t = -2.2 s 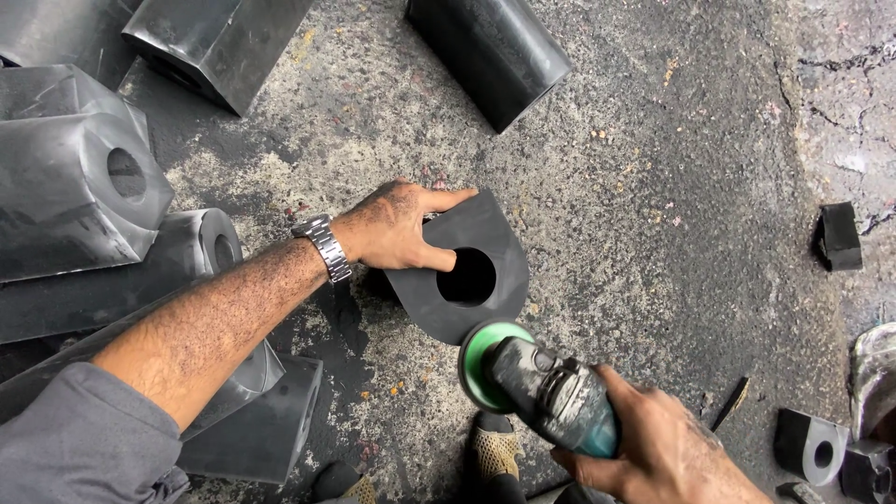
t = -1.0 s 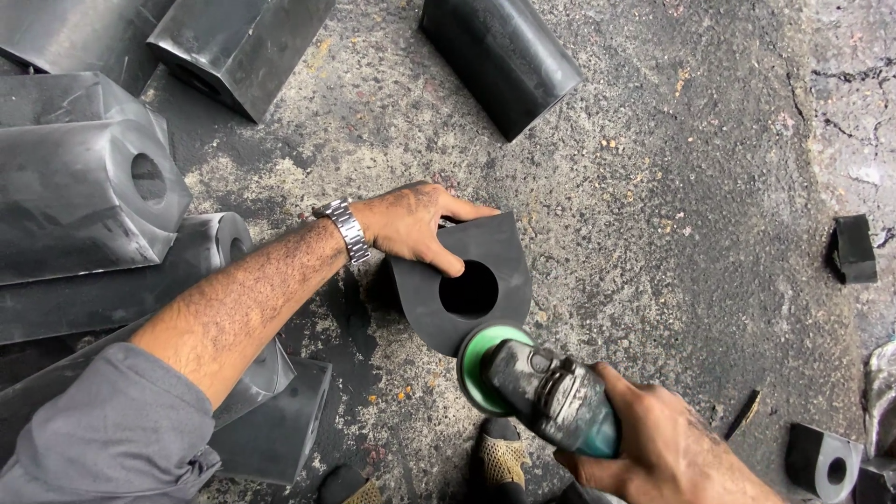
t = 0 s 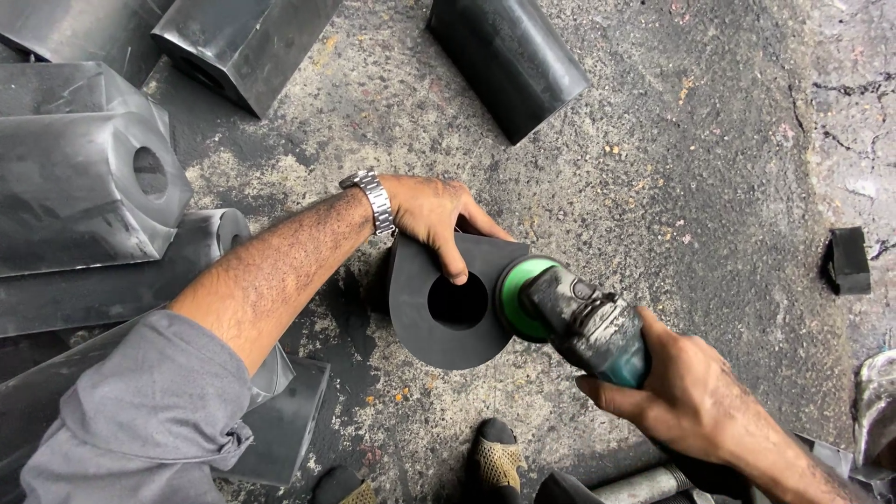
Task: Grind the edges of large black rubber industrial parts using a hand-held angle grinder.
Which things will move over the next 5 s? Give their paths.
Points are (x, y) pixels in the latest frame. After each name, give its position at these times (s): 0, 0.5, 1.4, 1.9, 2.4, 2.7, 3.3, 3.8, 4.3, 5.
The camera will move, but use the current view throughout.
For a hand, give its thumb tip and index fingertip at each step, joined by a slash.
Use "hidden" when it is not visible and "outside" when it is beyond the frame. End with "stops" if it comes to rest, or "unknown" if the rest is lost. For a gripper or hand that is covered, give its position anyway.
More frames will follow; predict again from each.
teal angle grinder with green disc: (599, 335) (587, 371) (672, 342) (585, 404) (621, 362) (594, 396) (616, 372) (572, 387) (697, 376) (769, 408)
black D-shaped rubber block with hole: (452, 298) (454, 295) (456, 299) (460, 298) (455, 299) (454, 301) (453, 302) (459, 299) (455, 310) (524, 357)
left hand: (454, 283)/(510, 248) (455, 279)/(508, 245) (450, 297)/(484, 254) (444, 285)/(413, 189) (440, 289)/(448, 190) (437, 294)/(448, 195) (436, 293)/(445, 196) (439, 295)/(446, 201) (437, 308)/(440, 211) (636, 486)/(605, 448)
right hand: (594, 408)/(613, 359) (603, 431)/(623, 386) (642, 401)/(666, 352) (598, 461)/(605, 391) (611, 435)/(640, 372) (604, 465)/(607, 386) (613, 441)/(630, 372) (596, 438)/(609, 391) (665, 422)/(685, 396) (751, 408)/(747, 403)

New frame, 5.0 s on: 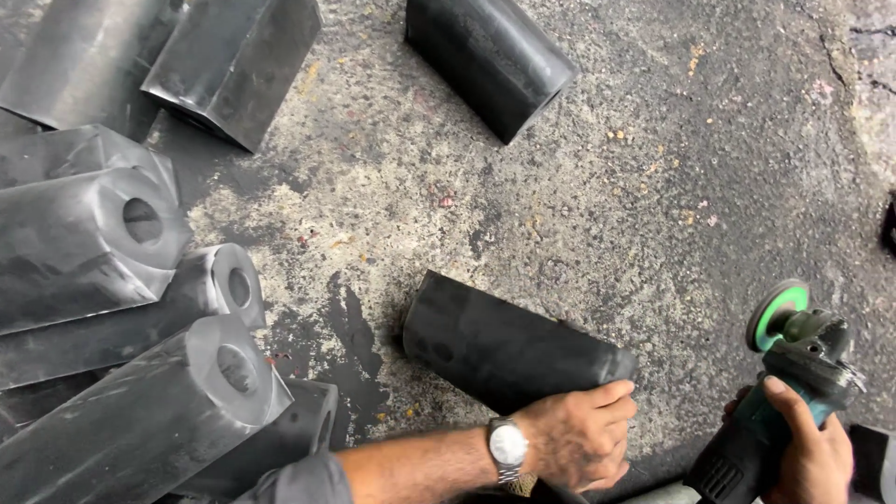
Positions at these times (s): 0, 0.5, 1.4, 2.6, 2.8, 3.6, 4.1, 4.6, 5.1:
teal angle grinder with green disc: (791, 385) (830, 447) (553, 384) (599, 348) (607, 347) (627, 342) (681, 337) (681, 336) (764, 372)
black D-shaped rubber block with hole: (511, 350) (572, 322) (576, 318) (564, 326) (562, 326) (562, 326) (557, 330) (553, 328) (575, 297)
left hand: (630, 474)/(597, 437) (675, 355)/(662, 339) (517, 385)/(487, 350) (517, 387)/(478, 357) (517, 385)/(478, 353) (518, 385)/(482, 360) (520, 385)/(485, 361) (517, 382)/(486, 356) (530, 342)/(497, 324)
right hand: (769, 386)/(768, 380) (813, 464)/(806, 448) (537, 416)/(570, 401) (574, 371)/(590, 365) (583, 365)/(607, 369) (605, 356)/(628, 361) (654, 340)/(670, 348) (654, 344)/(670, 348) (749, 376)/(747, 375)

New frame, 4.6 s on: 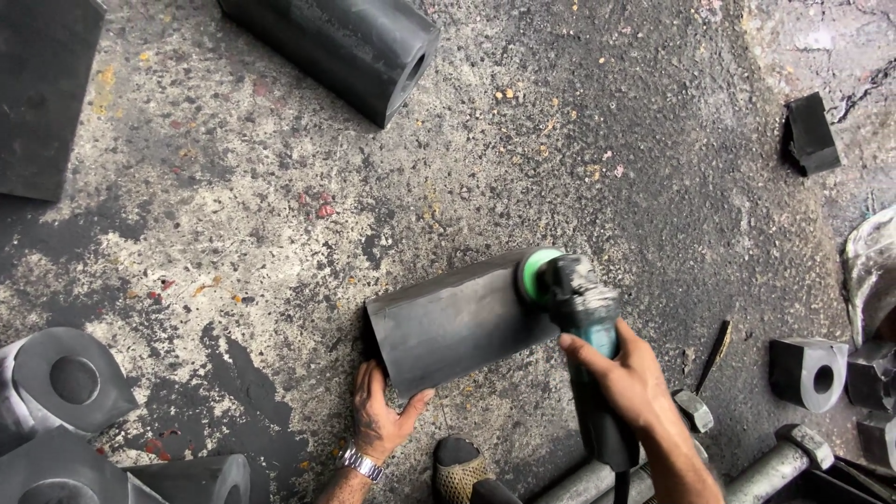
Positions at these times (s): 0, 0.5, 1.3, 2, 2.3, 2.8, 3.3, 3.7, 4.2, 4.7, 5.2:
teal angle grinder with green disc: (589, 325) (673, 354) (599, 400) (416, 429) (409, 433) (389, 439) (458, 386) (481, 371) (488, 368) (594, 317) (606, 323)
black D-shaped rubber block with hole: (465, 321) (478, 291) (438, 262) (392, 258) (393, 255) (393, 258) (390, 260) (391, 263) (398, 262) (395, 264) (388, 242)
left hand: (430, 389)/(395, 365) (429, 357)/(397, 333) (391, 290)/(383, 289) (289, 279)/(304, 274) (294, 270)/(298, 278) (295, 276)/(304, 280) (292, 279)/(308, 274) (296, 280)/(310, 272) (302, 278)/(311, 275) (297, 279)/(303, 279) (257, 308)/(283, 298)
right hand: (559, 343)/(581, 336) (658, 362)/(658, 356) (585, 430)/(591, 408) (405, 481)/(438, 402) (400, 490)/(434, 398) (383, 490)/(406, 409) (437, 430)/(478, 408) (461, 420)/(492, 379) (469, 408)/(500, 376) (577, 337)/(594, 329) (604, 347)/(594, 331)

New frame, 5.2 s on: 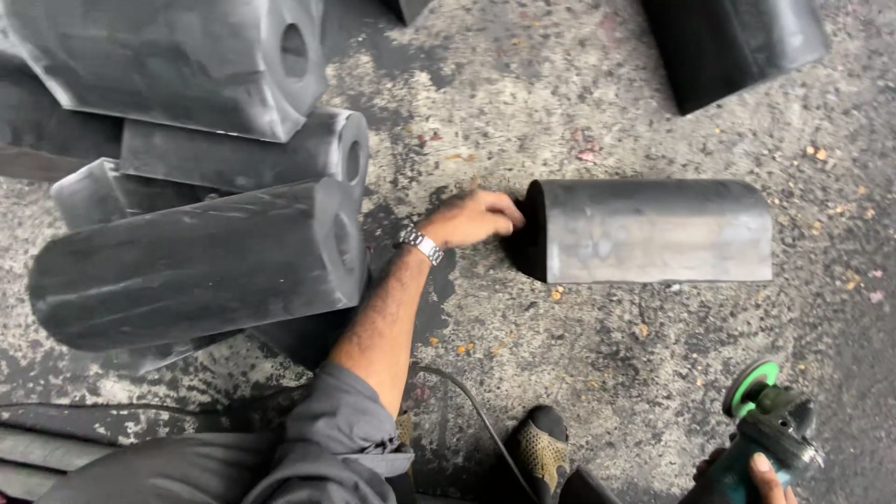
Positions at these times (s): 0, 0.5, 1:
teal angle grinder with green disc: (767, 437) (779, 450) (787, 479)
black D-shaped rubber block with hole: (647, 231) (651, 226) (641, 261)
left hand: (507, 212)/(513, 219) (620, 284)/(579, 244) (687, 342)/(674, 293)
right hand: (755, 455)/(741, 436) (770, 469)/(757, 443) (769, 499)/(758, 476)

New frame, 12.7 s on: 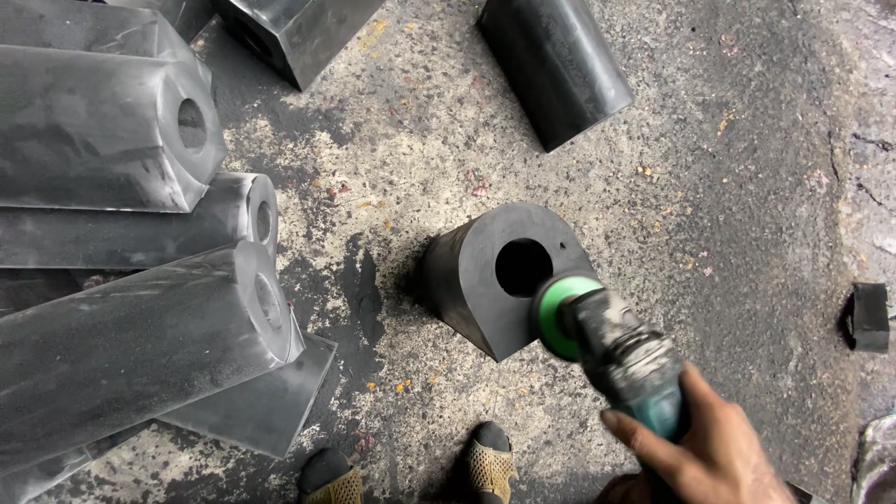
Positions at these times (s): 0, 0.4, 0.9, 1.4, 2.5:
teal angle grinder with green disc: (630, 367) (615, 361) (684, 363) (639, 398) (601, 422)
black D-shaped rubber block with hole: (507, 279) (507, 279) (507, 279) (507, 279) (494, 317)
right hand: (618, 413)/(649, 372) (600, 420)/(632, 367) (648, 405)/(686, 389) (625, 426)/(651, 399) (597, 501)/(641, 411)

